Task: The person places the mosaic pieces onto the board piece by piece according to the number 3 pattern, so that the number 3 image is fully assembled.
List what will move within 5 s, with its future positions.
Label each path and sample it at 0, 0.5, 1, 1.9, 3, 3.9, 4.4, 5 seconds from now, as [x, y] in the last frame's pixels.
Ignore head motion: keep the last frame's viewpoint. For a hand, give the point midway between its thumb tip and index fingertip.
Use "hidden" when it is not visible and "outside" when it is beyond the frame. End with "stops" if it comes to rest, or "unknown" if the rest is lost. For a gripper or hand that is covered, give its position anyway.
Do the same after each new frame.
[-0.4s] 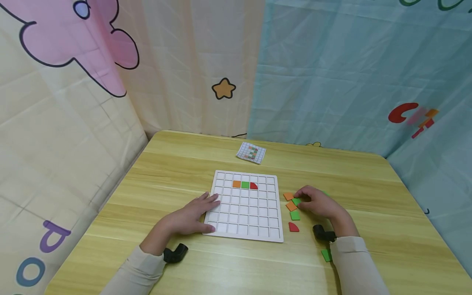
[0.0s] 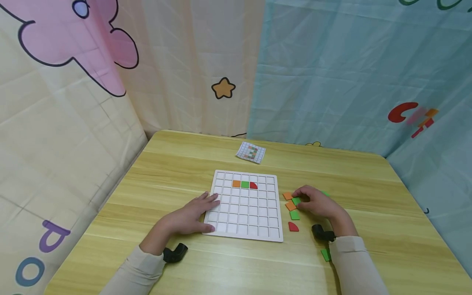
green square mosaic tile: [296, 201] [296, 201] [296, 200] [296, 199] [279, 188] [258, 188] [254, 190] [253, 192]
right hand: [295, 202] [294, 203] [294, 203] [294, 201] [277, 191] [255, 191] [251, 193] [251, 194]

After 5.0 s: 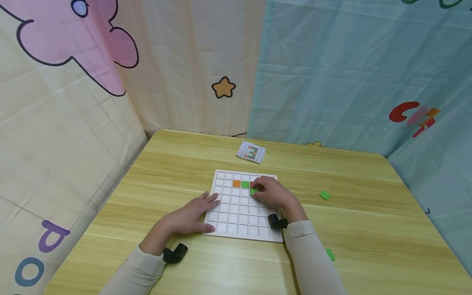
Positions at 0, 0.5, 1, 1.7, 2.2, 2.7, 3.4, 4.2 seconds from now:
right hand: [251, 194] [250, 194] [251, 194] [263, 194] [276, 199] [285, 204] stops

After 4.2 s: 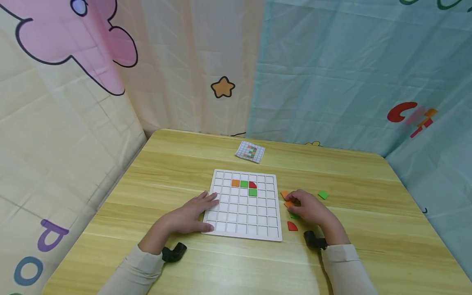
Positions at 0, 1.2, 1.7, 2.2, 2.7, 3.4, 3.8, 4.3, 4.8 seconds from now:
orange square mosaic tile: [288, 204] [290, 203] [289, 203] [285, 199] [271, 195] [257, 196] [254, 197] stops
right hand: [286, 206] [287, 205] [287, 205] [280, 200] [268, 197] [253, 199] [250, 200] stops

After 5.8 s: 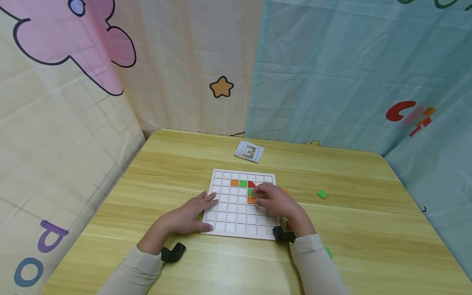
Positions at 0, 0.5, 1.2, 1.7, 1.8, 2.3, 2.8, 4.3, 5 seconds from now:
green square mosaic tile: [294, 215] [294, 215] [294, 215] [296, 214] [295, 214] [296, 214] [295, 214] [294, 208] [269, 203]
right hand: [253, 199] [270, 200] [292, 209] [294, 214] [294, 215] [293, 216] [293, 216] [291, 210] [265, 205]

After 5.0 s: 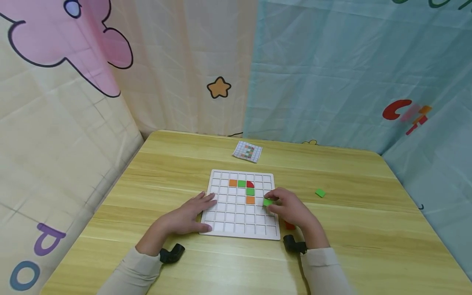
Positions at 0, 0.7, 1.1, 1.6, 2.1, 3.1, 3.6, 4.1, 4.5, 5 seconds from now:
green square mosaic tile: [268, 202] [243, 197] stops
right hand: [264, 205] [240, 199] [238, 199] [238, 201] [237, 201] [244, 193] [266, 186] [298, 184] [314, 188] [319, 190]

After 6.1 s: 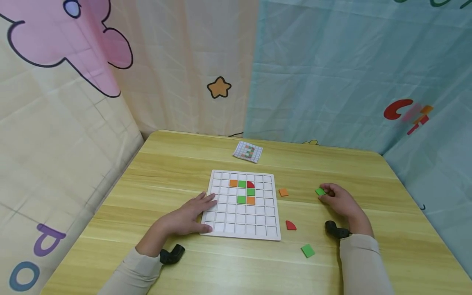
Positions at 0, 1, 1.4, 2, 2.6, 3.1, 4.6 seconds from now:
green square mosaic tile: [320, 192] [320, 193] [319, 192] [317, 190] [300, 185] [282, 188] [252, 206]
right hand: [319, 192] [318, 193] [318, 193] [315, 190] [298, 185] [280, 189] [248, 209]

